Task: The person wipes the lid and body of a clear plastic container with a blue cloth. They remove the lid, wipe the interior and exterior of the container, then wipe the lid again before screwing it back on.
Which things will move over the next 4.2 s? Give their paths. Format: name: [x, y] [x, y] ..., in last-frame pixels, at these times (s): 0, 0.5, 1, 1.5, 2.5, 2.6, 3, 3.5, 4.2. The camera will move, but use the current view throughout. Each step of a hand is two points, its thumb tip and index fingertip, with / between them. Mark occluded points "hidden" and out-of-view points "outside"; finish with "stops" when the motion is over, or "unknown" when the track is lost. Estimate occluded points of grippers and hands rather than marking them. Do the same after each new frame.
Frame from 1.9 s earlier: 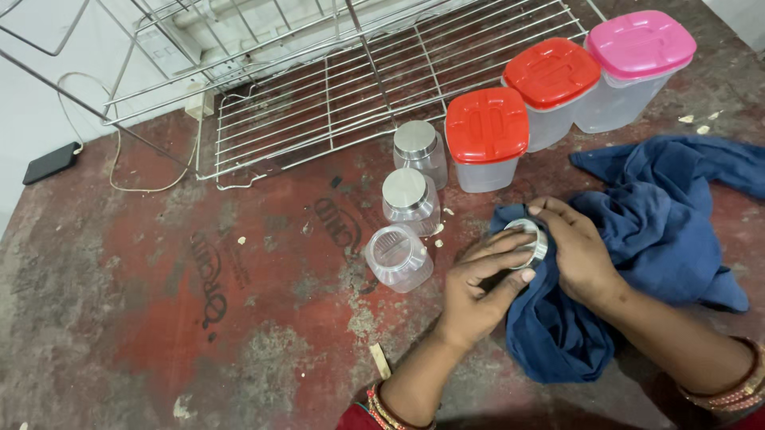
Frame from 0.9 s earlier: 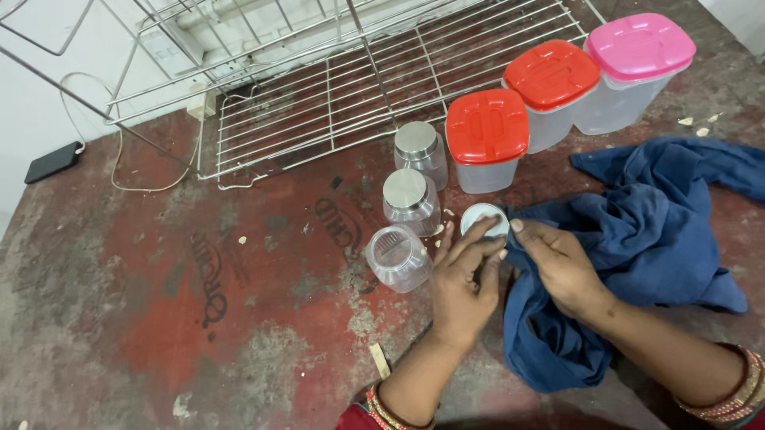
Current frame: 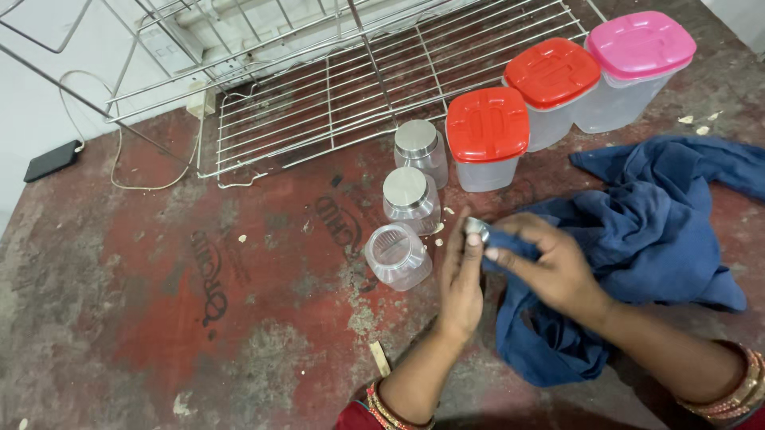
round silver jar lid with white liner: [477, 233] [466, 257] [468, 256] [489, 263] [481, 265] [482, 267] [479, 264] [483, 260] [474, 259]
left hand: [470, 236]/[468, 209] [439, 232]/[477, 232] [433, 236]/[472, 235] [462, 239]/[504, 240] [459, 233]/[488, 241] [460, 234]/[489, 243] [457, 234]/[480, 238] [468, 251]/[487, 242] [439, 237]/[479, 231]
right hand: [497, 250]/[492, 233] [498, 285]/[463, 253] [484, 291]/[473, 267] [496, 256]/[502, 245] [501, 275]/[481, 254] [502, 271]/[482, 251] [497, 274]/[481, 250] [490, 289]/[481, 284] [509, 247]/[506, 238]

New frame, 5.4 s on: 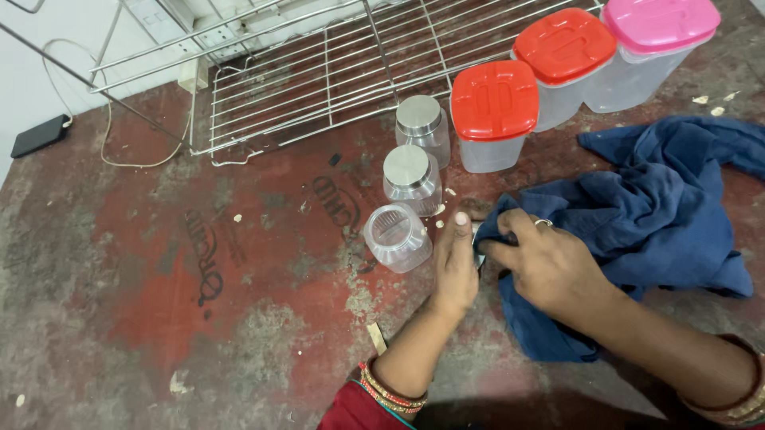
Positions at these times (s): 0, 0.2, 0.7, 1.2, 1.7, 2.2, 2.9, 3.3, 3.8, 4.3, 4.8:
round silver jar lid with white liner: [477, 247] [474, 241] [467, 241] [488, 237] [480, 241] [492, 262] [492, 222] [498, 224] [489, 223] [472, 223] [483, 238]
left hand: [457, 216]/[490, 221] [454, 218]/[483, 221] [439, 211]/[478, 215] [470, 220]/[495, 224] [440, 215]/[489, 212] [474, 228]/[467, 201] [499, 226]/[488, 209] [499, 235]/[491, 217] [489, 233]/[491, 211] [459, 213]/[471, 201] [471, 223]/[484, 191]
right hand: [507, 261]/[485, 247] [510, 267]/[479, 257] [502, 264]/[466, 231] [499, 287]/[487, 261] [540, 221]/[522, 204] [496, 244]/[496, 222] [518, 223]/[524, 203] [516, 226]/[516, 211] [513, 232]/[517, 232] [516, 234]/[501, 224] [506, 240]/[502, 210]

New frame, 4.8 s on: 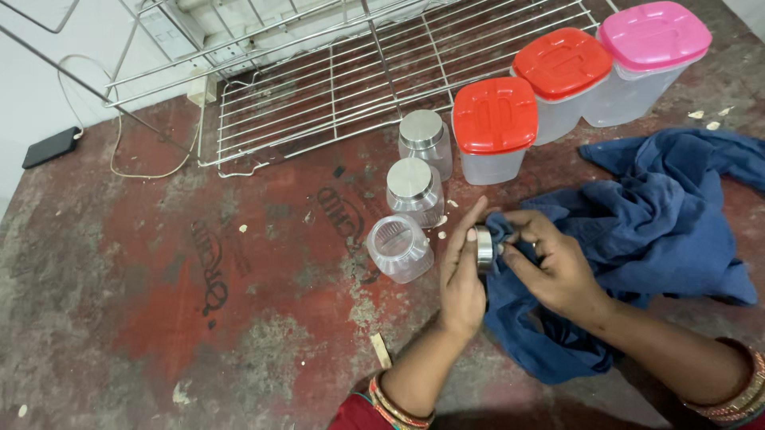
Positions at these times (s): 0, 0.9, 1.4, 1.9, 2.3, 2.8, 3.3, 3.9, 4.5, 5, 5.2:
round silver jar lid with white liner: [483, 248] [468, 245] [486, 247] [483, 238] [481, 236] [472, 234] stops
clear ribbed plastic jar: [400, 248] [400, 248] [400, 248] [400, 248] [400, 248] [418, 249] [470, 282] [509, 317] [509, 326] [508, 304] [512, 298]
blue cloth: [641, 240] [637, 242] [653, 236] [667, 223] [661, 222] [651, 226] [637, 227] stops
left hand: [471, 234]/[483, 203] [439, 230]/[494, 211] [522, 250]/[476, 207] [507, 254]/[482, 205] [518, 254]/[499, 222] [415, 241]/[402, 237] [484, 290]/[478, 283] [468, 271]/[472, 301] [501, 287]/[494, 301] [479, 265]/[460, 266] [467, 257]/[464, 248]
right hand: [506, 251]/[502, 222] [496, 284]/[478, 260] [534, 218]/[531, 194] [556, 197]/[546, 184] [557, 205]/[543, 190] [544, 218]/[532, 217] [490, 304]/[485, 284] [505, 259]/[482, 248] [505, 268]/[488, 255] [516, 256]/[495, 259] [523, 235]/[509, 244]

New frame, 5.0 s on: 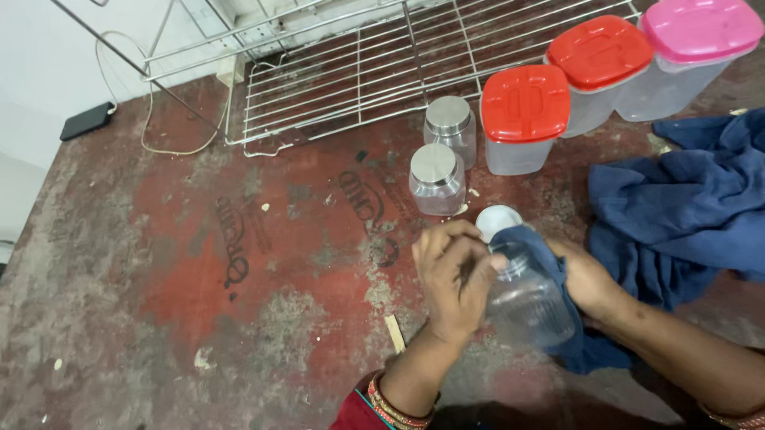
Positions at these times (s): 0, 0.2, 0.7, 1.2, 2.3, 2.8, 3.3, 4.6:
clear ribbed plastic jar: [528, 299] [533, 294] [499, 295] [527, 323] [536, 234] [513, 214] [530, 233] [513, 222]
blue cloth: [669, 227] [671, 226] [678, 230] [673, 225] [702, 219] [710, 227] [712, 224] [726, 216]
left hand: [506, 257]/[485, 257] [493, 249]/[489, 239] [486, 252]/[477, 268] [483, 269]/[477, 297] [528, 222]/[526, 189] [493, 205]/[501, 185] [475, 218]/[525, 204] [535, 238]/[497, 176]
right hand: [540, 250]/[517, 253] [549, 229]/[532, 238] [523, 274]/[506, 237] [545, 268]/[521, 266] [573, 202]/[535, 174] [524, 273]/[511, 230] [565, 257]/[582, 198] [557, 243]/[554, 226]

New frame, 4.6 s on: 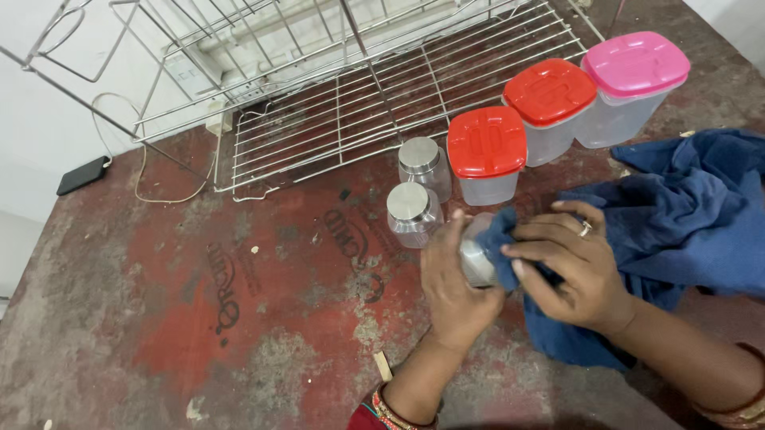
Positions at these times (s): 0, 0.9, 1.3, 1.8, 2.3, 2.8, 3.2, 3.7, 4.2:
clear ribbed plastic jar: [480, 251] [470, 248] [473, 248] [471, 244] [468, 245] [453, 240] [482, 243] [486, 239] [480, 253]
blue cloth: [657, 236] [640, 235] [641, 237] [633, 231] [632, 232] [628, 235] [629, 229] [630, 224] [621, 233]
left hand: [501, 264]/[457, 211] [493, 263]/[454, 214] [490, 273]/[470, 217] [495, 266]/[510, 244] [508, 276]/[533, 260] [484, 262]/[470, 240] [522, 281]/[538, 265] [525, 267]/[538, 257] [479, 274]/[447, 213]
right hand: [519, 268]/[513, 253] [528, 246]/[525, 217] [526, 239]/[530, 215] [530, 307]/[500, 254] [506, 300]/[493, 267] [505, 292]/[499, 285] [504, 343]/[494, 305] [529, 292]/[528, 287] [502, 296]/[496, 293]

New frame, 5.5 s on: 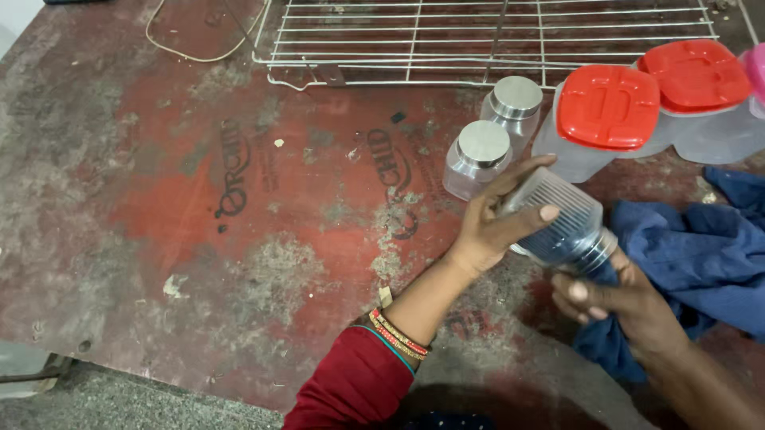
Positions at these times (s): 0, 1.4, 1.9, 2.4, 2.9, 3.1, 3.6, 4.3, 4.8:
clear ribbed plastic jar: [557, 221] [567, 230] [563, 226] [569, 229] [561, 228] [559, 233] [564, 222] [557, 235] [562, 241]
left hand: [551, 215]/[551, 165] [555, 211]/[560, 176] [551, 217]/[555, 173] [558, 228]/[560, 175] [559, 222]/[556, 189] [547, 213]/[554, 184] [556, 228]/[559, 167] [554, 220]/[558, 187] [563, 233]/[565, 201]
right hand: [571, 285]/[565, 268] [572, 268]/[569, 252] [562, 277]/[556, 260] [567, 270]/[564, 258] [562, 277]/[558, 260] [557, 279]/[555, 255] [562, 268]/[558, 250] [544, 300]/[545, 264] [538, 308]/[542, 287]

